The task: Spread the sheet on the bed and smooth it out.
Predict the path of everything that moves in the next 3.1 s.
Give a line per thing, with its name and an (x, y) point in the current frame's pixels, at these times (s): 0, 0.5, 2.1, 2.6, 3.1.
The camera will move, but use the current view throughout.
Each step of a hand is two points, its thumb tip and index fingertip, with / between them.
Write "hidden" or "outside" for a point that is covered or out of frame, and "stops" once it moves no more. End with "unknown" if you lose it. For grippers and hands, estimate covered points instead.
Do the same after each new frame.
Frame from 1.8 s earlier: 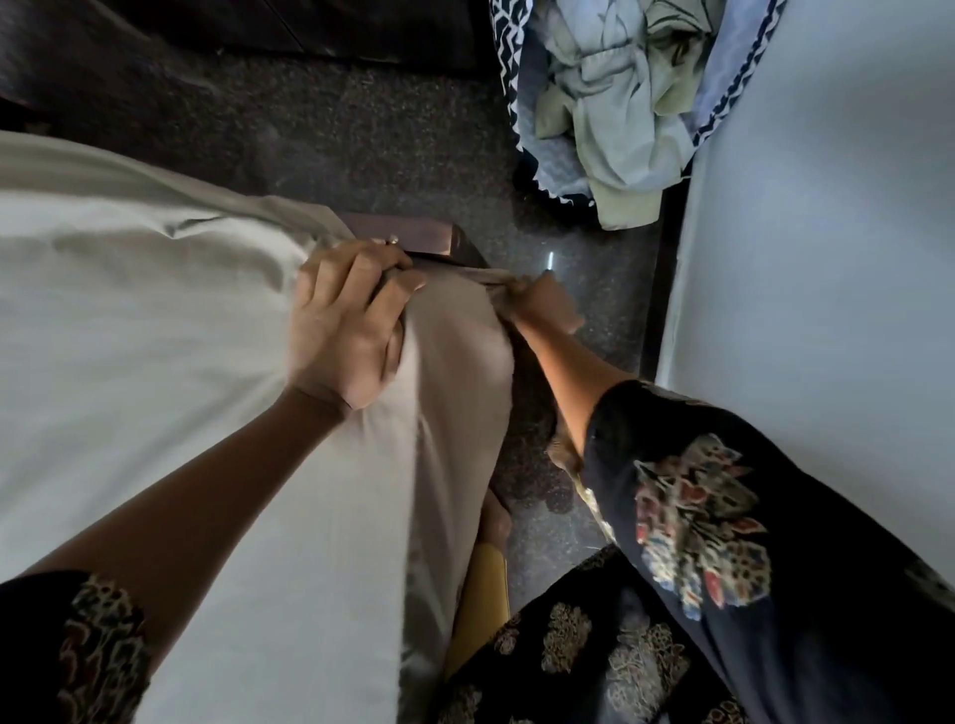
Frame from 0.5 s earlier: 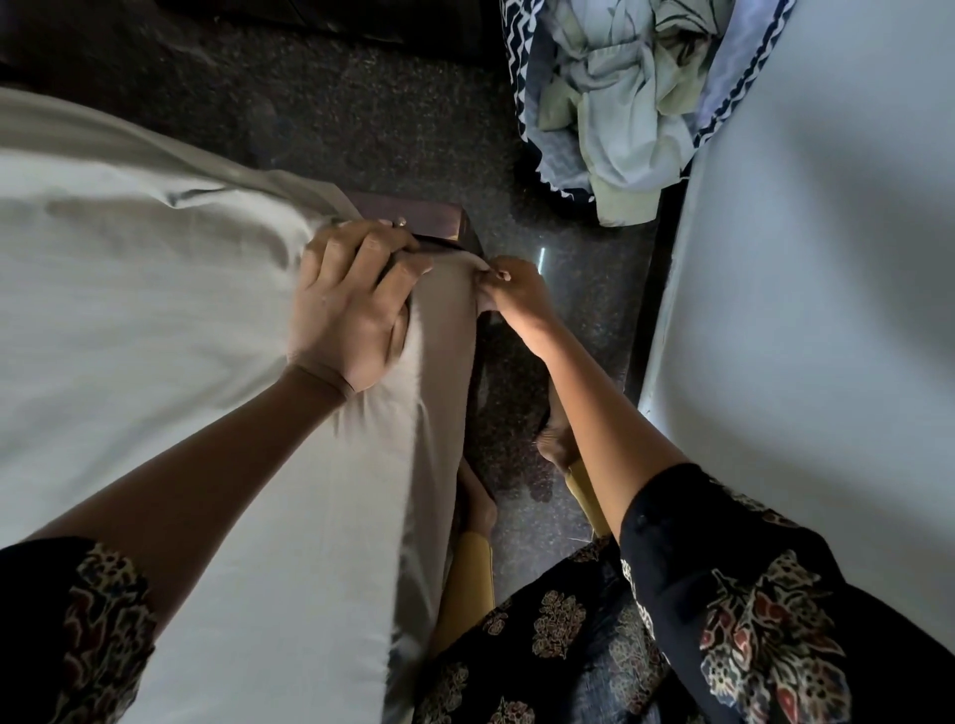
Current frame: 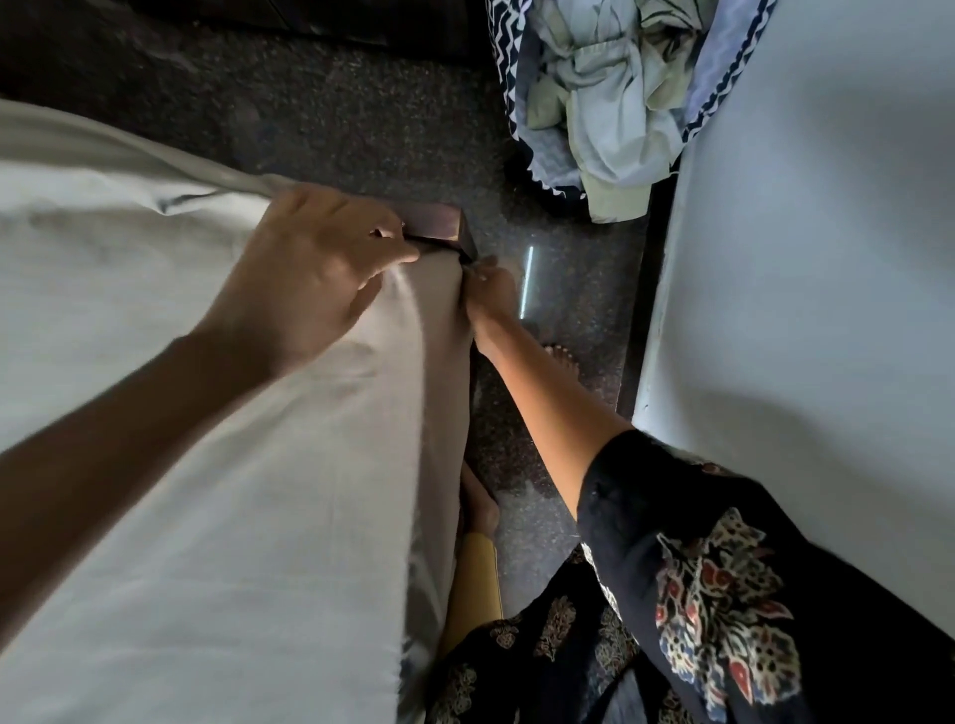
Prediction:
beige bed sheet: (239, 448) (231, 420) (215, 428) (238, 458) (242, 456)
left hand: (373, 255)/(403, 245) (377, 247)/(387, 246) (455, 493)/(485, 474) (491, 493)/(480, 447) (502, 498)/(451, 467)
right hand: (465, 275)/(465, 282) (449, 269)/(432, 273) (483, 329)/(450, 357) (463, 342)/(428, 368) (505, 353)/(482, 371)

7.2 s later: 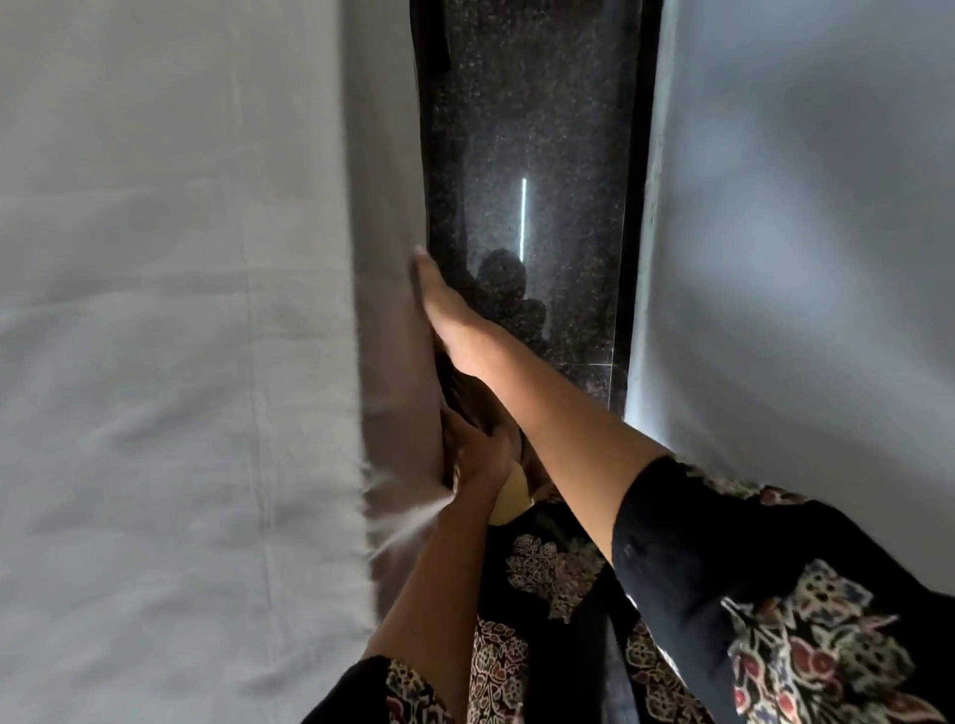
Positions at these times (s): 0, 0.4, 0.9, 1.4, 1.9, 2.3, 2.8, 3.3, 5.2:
beige bed sheet: (209, 351) (221, 355) (211, 329) (189, 316) (177, 334) (181, 376) (209, 418) (221, 457) (271, 615)
right hand: (428, 251)/(405, 282) (432, 253)/(381, 295) (425, 283)/(397, 298) (447, 164)/(404, 111) (444, 194)/(408, 136) (457, 411)/(424, 377) (452, 403)/(418, 367) (473, 500)/(440, 472) (434, 644)/(441, 577)

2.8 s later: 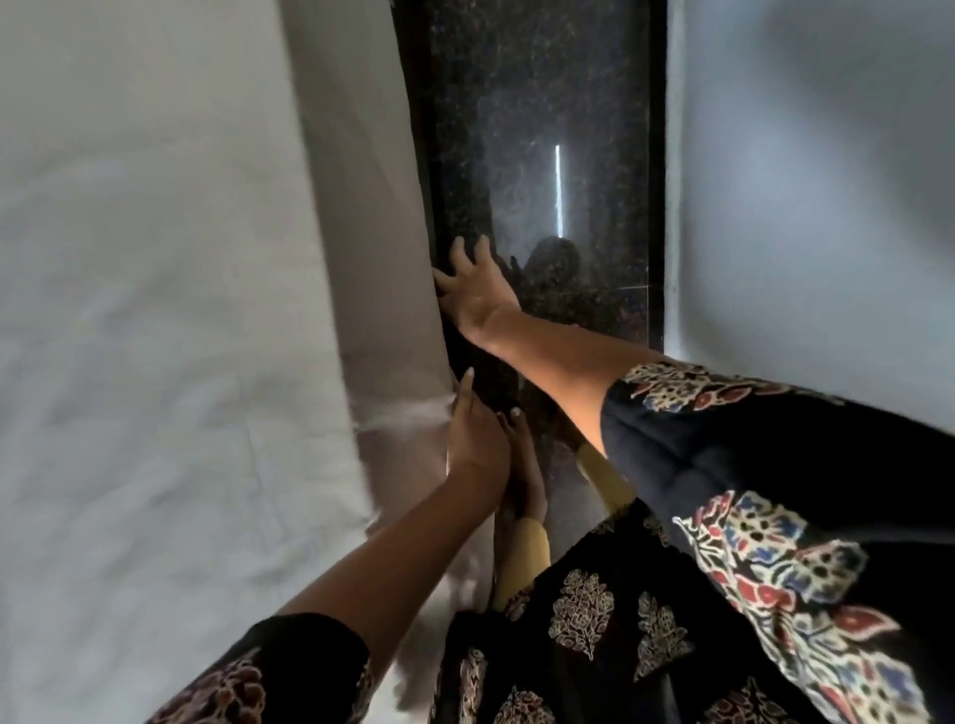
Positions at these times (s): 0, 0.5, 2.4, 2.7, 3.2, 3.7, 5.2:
beige bed sheet: (209, 328) (221, 364) (278, 518) (283, 586) (289, 577) (296, 563) (299, 577)
left hand: (491, 446)/(475, 422) (473, 472)/(466, 427) (467, 594)/(478, 531) (442, 620)/(431, 563) (455, 628)/(479, 574) (488, 569)/(469, 532) (488, 633)/(479, 592)
right hand: (459, 313)/(421, 279) (488, 414)/(453, 389) (455, 563)/(461, 498) unknown

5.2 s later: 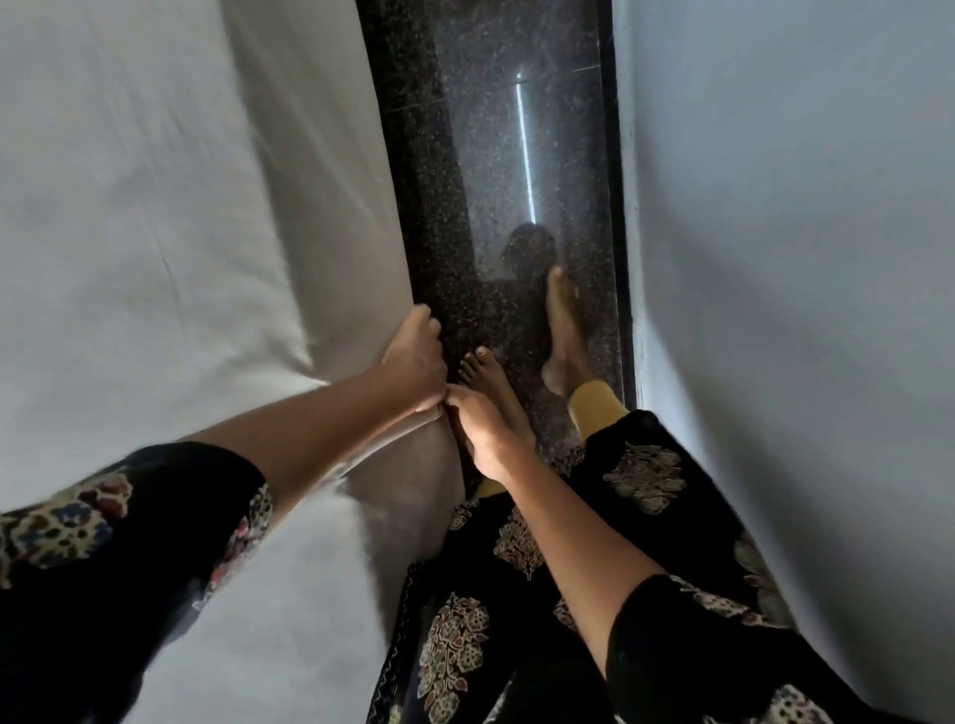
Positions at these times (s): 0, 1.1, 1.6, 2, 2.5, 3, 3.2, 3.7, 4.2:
beige bed sheet: (209, 306) (230, 483) (248, 496) (262, 506) (279, 517) (288, 552) (280, 553) (289, 565) (297, 577)
left hand: (440, 387)/(430, 359) (467, 592)/(451, 521) unknown
right hand: (452, 395)/(449, 381) (452, 495)/(430, 499) unknown

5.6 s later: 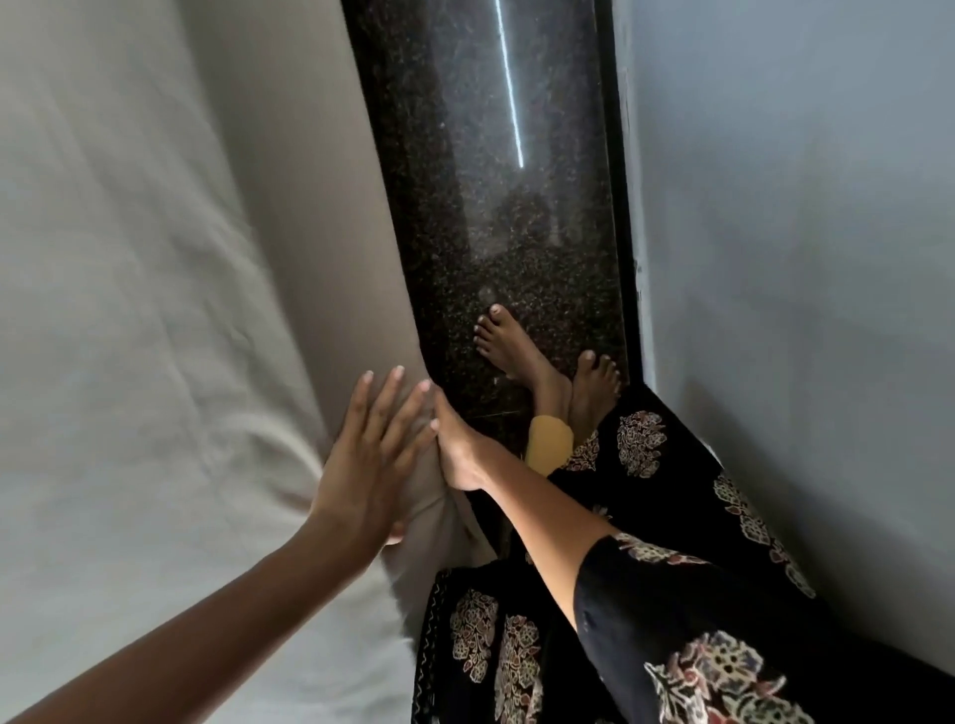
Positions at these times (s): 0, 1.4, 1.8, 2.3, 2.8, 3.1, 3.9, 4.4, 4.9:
beige bed sheet: (201, 351) (217, 425) (223, 485) (253, 544) (249, 586) (248, 604) (232, 605) (98, 610) (164, 612)
left hand: (425, 508)/(450, 407) (432, 604)/(467, 520) (453, 654)/(479, 578) (441, 690)/(461, 611) (452, 674)/(471, 604) (460, 657)/(473, 591) (478, 675)/(487, 649) outside outside/(421, 712)
right hand: (430, 380)/(389, 415) (598, 369)/(605, 379) (478, 509)/(454, 516) (574, 432)/(568, 492) (493, 574)/(471, 582) (498, 515)/(494, 543) (468, 559)/(454, 558) (437, 649)/(420, 680) (420, 645)/(421, 675)

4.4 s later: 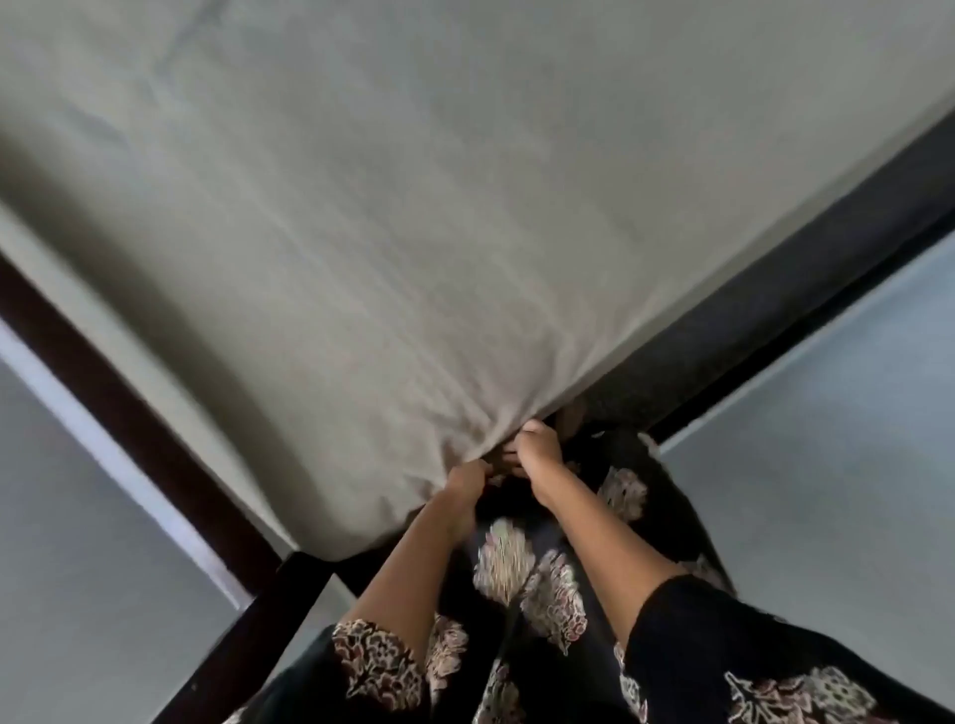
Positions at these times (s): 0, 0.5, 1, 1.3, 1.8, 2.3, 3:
beige bed sheet: (433, 209) (417, 247) (405, 313) (396, 347) (376, 372) (363, 404) (345, 416)
left hand: (491, 472)/(509, 471) (385, 482)/(415, 460) (328, 551)/(330, 517) (355, 593)/(362, 557) (504, 533)/(503, 514) (495, 506)/(491, 489) (441, 469)/(444, 449)
right hand: (523, 440)/(506, 442) (522, 429)/(523, 439) (486, 462)/(475, 467) (448, 468)/(437, 460) (486, 462)/(469, 467) (494, 458)/(477, 443) (501, 454)/(476, 453)

